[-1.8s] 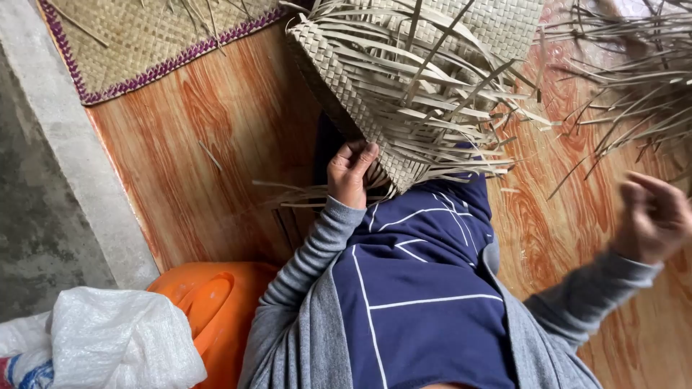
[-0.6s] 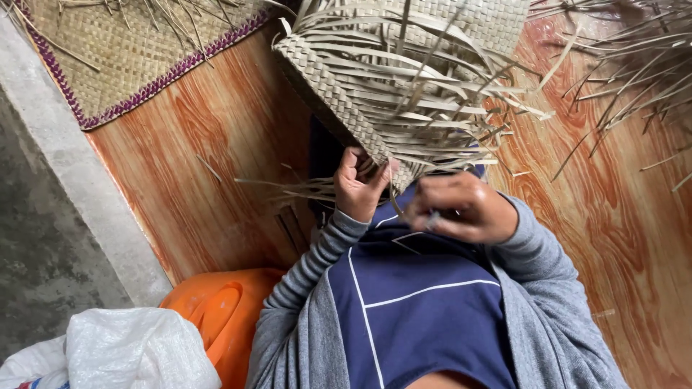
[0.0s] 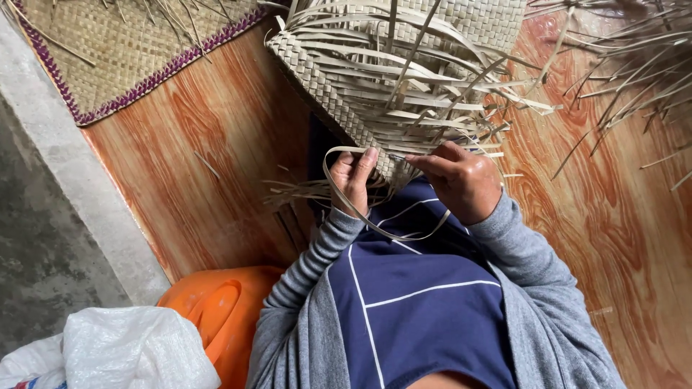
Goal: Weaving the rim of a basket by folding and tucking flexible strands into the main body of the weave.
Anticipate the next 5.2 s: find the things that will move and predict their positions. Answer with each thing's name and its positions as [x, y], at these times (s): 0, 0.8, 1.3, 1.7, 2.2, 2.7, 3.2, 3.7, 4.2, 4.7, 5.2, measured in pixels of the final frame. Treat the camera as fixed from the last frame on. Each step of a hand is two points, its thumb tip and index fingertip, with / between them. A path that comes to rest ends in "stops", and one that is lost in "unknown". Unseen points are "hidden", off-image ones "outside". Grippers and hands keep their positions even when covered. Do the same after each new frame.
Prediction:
left hand: [374, 151]/[376, 155] [384, 151]/[379, 160] [386, 156]/[383, 163] [387, 161]/[386, 163] [340, 129]/[343, 129] outside [377, 160]/[384, 153] [381, 161]/[377, 164] [382, 163]/[374, 165] stops
right hand: [423, 162]/[412, 163] [412, 162]/[402, 163] [415, 161]/[406, 163] [412, 158]/[410, 164] [408, 160]/[411, 161] [409, 166]/[410, 161] stops

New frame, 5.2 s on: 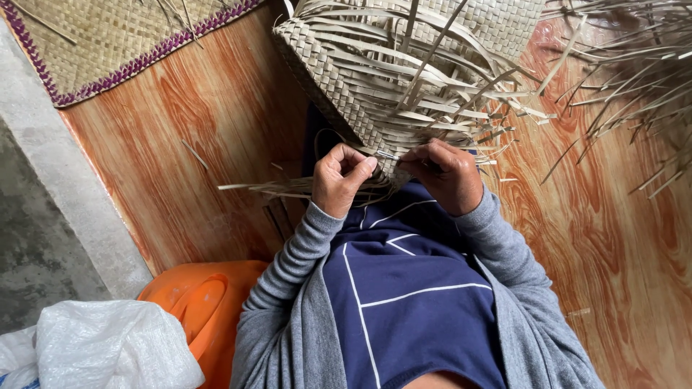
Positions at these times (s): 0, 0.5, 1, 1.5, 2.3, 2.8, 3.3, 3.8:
left hand: [375, 161]/[368, 164] [375, 160]/[368, 165] [388, 160]/[372, 159] [383, 157]/[387, 157] [253, 141]/[255, 130] [395, 164]/[376, 160] [394, 152]/[386, 162] [400, 158]/[390, 159]
right hand: [403, 163]/[407, 160] [401, 163]/[407, 161] [399, 164]/[403, 162] [404, 160]/[405, 158] [416, 163]/[398, 157] [405, 157]/[395, 157] [420, 163]/[408, 164] [424, 164]/[411, 167]

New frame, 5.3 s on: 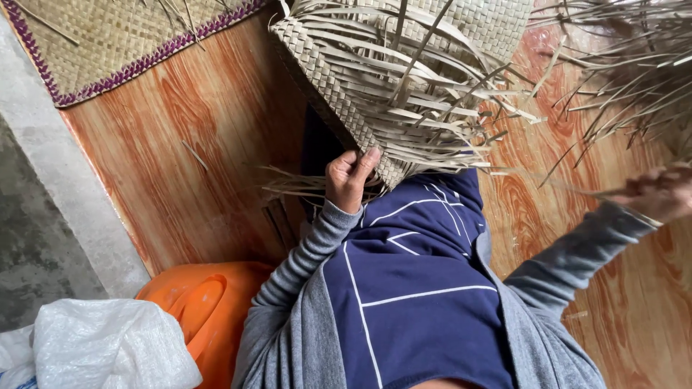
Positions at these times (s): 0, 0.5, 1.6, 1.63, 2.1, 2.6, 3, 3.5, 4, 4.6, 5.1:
small metal weaving tool: hidden [415, 163] [407, 182] [406, 182] [405, 177] [405, 172] [405, 165] [395, 164] stops
left hand: [374, 154]/[368, 178] [395, 173]/[376, 187] [397, 170]/[384, 188] [395, 169]/[382, 187] [382, 165]/[375, 180] [385, 163]/[372, 185] [371, 156]/[378, 175] [379, 155]/[378, 175] [383, 158]/[385, 180] [383, 157]/[384, 165] [375, 156]/[382, 169]
right hand: [678, 173]/[668, 168] [413, 158]/[417, 158] [407, 170]/[409, 169] [406, 172]/[409, 171] [653, 131]/[646, 145] [431, 175]/[410, 175] [433, 171]/[417, 173] [420, 166]/[408, 167] [419, 164]/[408, 165] [423, 174]/[407, 170] [414, 167]/[409, 174]

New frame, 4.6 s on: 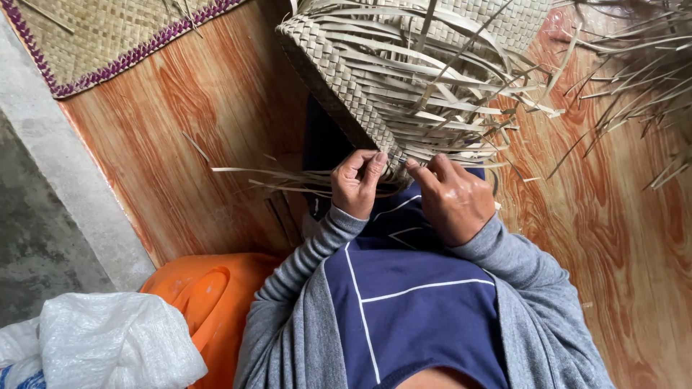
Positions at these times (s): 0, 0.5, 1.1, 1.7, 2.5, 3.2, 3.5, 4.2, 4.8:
woven straw basket with loose strands: [413, 71] [412, 69] [410, 70] [417, 69] [418, 70] [421, 69] [421, 70] [427, 68] [421, 67]
left hand: [385, 153]/[387, 161] [377, 151]/[384, 165] [377, 153]/[384, 166] [380, 154]/[389, 166] [373, 161]/[379, 159] [339, 162]/[343, 176] [377, 160]/[383, 162] [107, 182]/[102, 179] [376, 157]/[382, 161]
right hand: [427, 171]/[411, 167] [418, 164]/[413, 170] [432, 161]/[417, 161] [420, 163]/[417, 165] [413, 161]/[411, 159] [410, 160]/[411, 160] [409, 161]/[412, 160] [408, 161]/[408, 153] [403, 160]/[405, 157]

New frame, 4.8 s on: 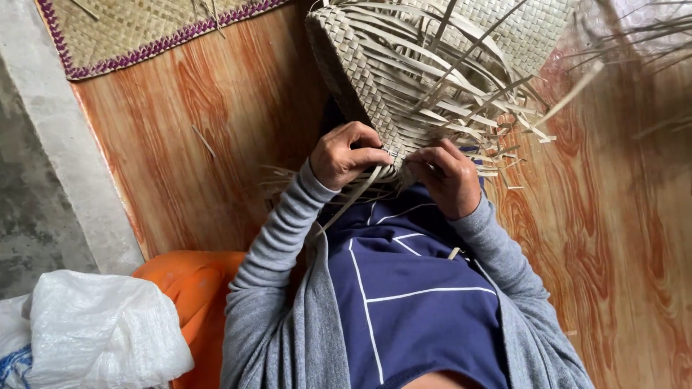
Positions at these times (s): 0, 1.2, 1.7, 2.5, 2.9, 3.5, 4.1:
small metal weaving tool: [400, 158] [391, 153] [389, 153] [387, 151] [388, 151] hidden hidden
left hand: [385, 155]/[390, 159] [373, 165]/[372, 160] [386, 159]/[383, 156] [378, 155]/[375, 150] [379, 153]/[375, 147] [392, 156]/[387, 154] [386, 149]/[375, 156]

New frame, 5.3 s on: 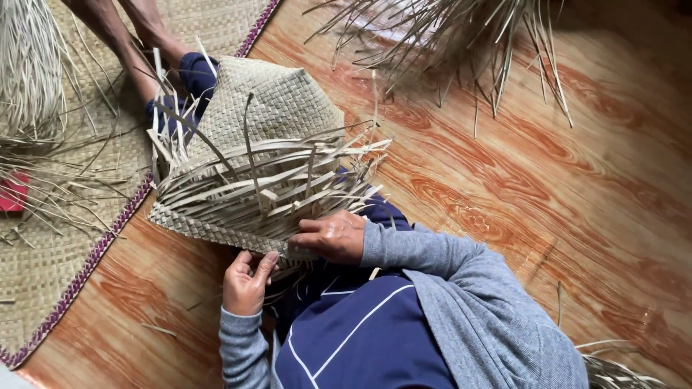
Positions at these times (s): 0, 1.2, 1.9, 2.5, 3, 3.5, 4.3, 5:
woven straw basket with loose strands: [254, 168] [245, 153] [229, 158] [229, 183] [231, 178] [234, 172] [225, 174] [224, 179]
small metal weaving tool: hidden hidden hidden hidden [261, 250] [267, 249] [339, 228] [401, 210]
left hand: [274, 256]/[273, 262] [249, 254]/[253, 242] [255, 237]/[254, 237] [248, 252]/[250, 249] [253, 246]/[256, 248] [266, 243]/[265, 246] [248, 251]/[250, 256] [249, 257]/[247, 257]
right hand: [313, 246]/[294, 241] [267, 235]/[259, 234] [258, 249]/[250, 243] [270, 263]/[247, 265] [284, 254]/[265, 257] [286, 252]/[274, 254] [354, 235]/[346, 236] [424, 215]/[410, 210]

